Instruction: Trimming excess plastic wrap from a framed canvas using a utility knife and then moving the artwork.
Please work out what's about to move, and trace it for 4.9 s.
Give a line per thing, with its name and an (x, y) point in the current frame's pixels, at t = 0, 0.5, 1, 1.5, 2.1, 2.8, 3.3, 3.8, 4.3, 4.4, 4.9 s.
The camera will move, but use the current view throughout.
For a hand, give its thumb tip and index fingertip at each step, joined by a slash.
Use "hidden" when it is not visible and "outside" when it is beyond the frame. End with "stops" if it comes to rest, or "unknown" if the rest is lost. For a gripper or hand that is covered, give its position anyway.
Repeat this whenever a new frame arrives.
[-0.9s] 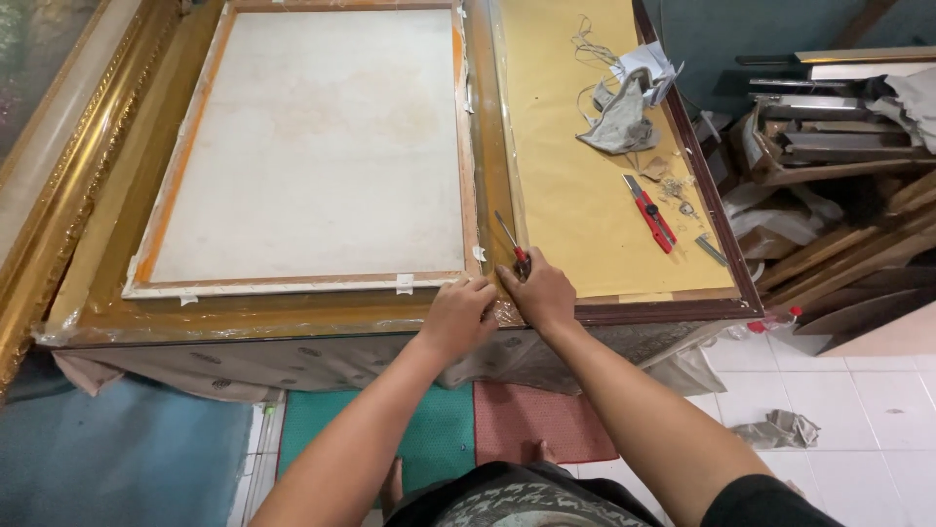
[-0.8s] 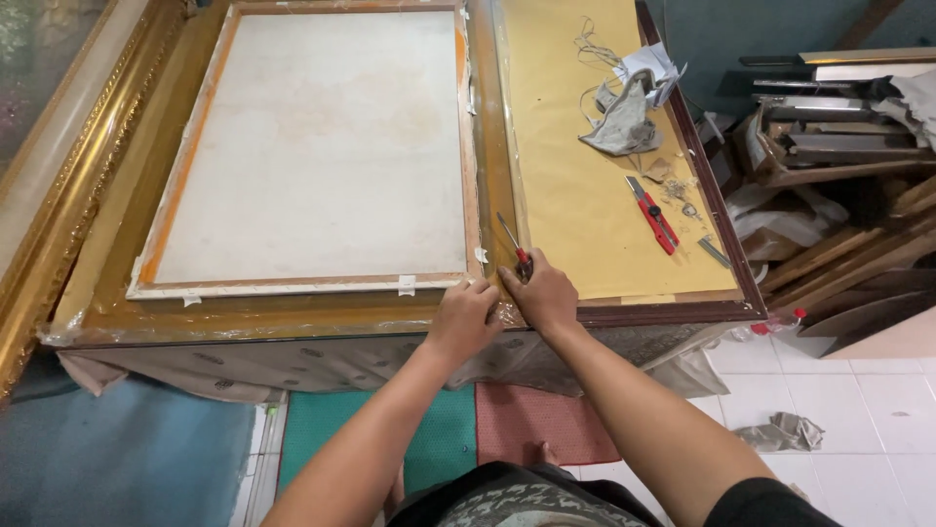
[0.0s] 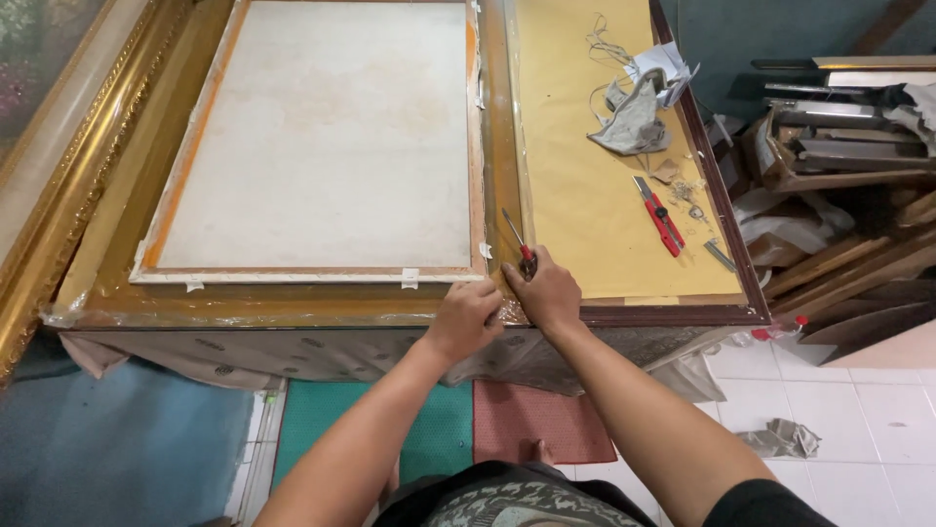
red-handled screwdriver: (524, 250) (524, 252) (525, 252) (527, 255) (525, 254) (524, 254) (525, 252) (524, 250) (537, 256) (549, 268) (632, 288)
left hand: (496, 318)/(488, 316) (493, 315)/(497, 306) (500, 315)/(493, 301) (499, 321)/(495, 300) (498, 318)/(498, 300) (494, 320)/(495, 304) (498, 316)/(489, 300) (498, 310)/(487, 297) (499, 272)/(502, 272) (508, 286)/(512, 285) (582, 312)/(578, 312)
right hand: (503, 269)/(524, 270) (502, 268)/(523, 270) (500, 270)/(524, 272) (501, 270)/(524, 272) (502, 269)/(524, 270) (502, 268)/(523, 268) (504, 266)/(525, 270) (503, 269)/(524, 270) (509, 276)/(520, 272) (516, 286)/(521, 282) (604, 303)/(604, 297)

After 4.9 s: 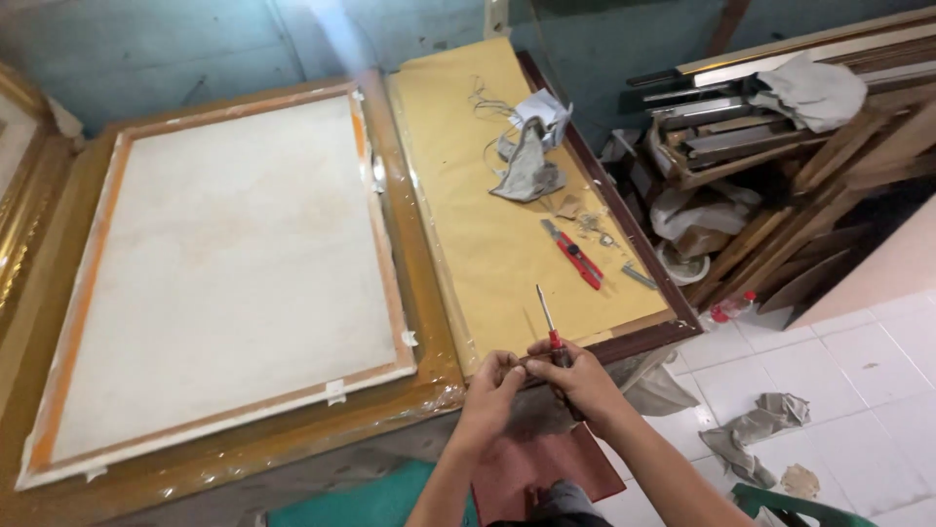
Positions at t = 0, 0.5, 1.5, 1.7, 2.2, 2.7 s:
red-handled screwdriver: (554, 337) (626, 224) (435, 425) (424, 427) (445, 418) (450, 418)
left hand: (518, 369)/(515, 370) (470, 350)/(494, 387) (361, 422)/(319, 384) (367, 419)/(302, 373) stops
right hand: (531, 360)/(532, 351) (615, 245)/(616, 240) (445, 435)/(429, 412) (431, 439)/(418, 417) (458, 428)/(442, 405) (460, 437)/(448, 413)

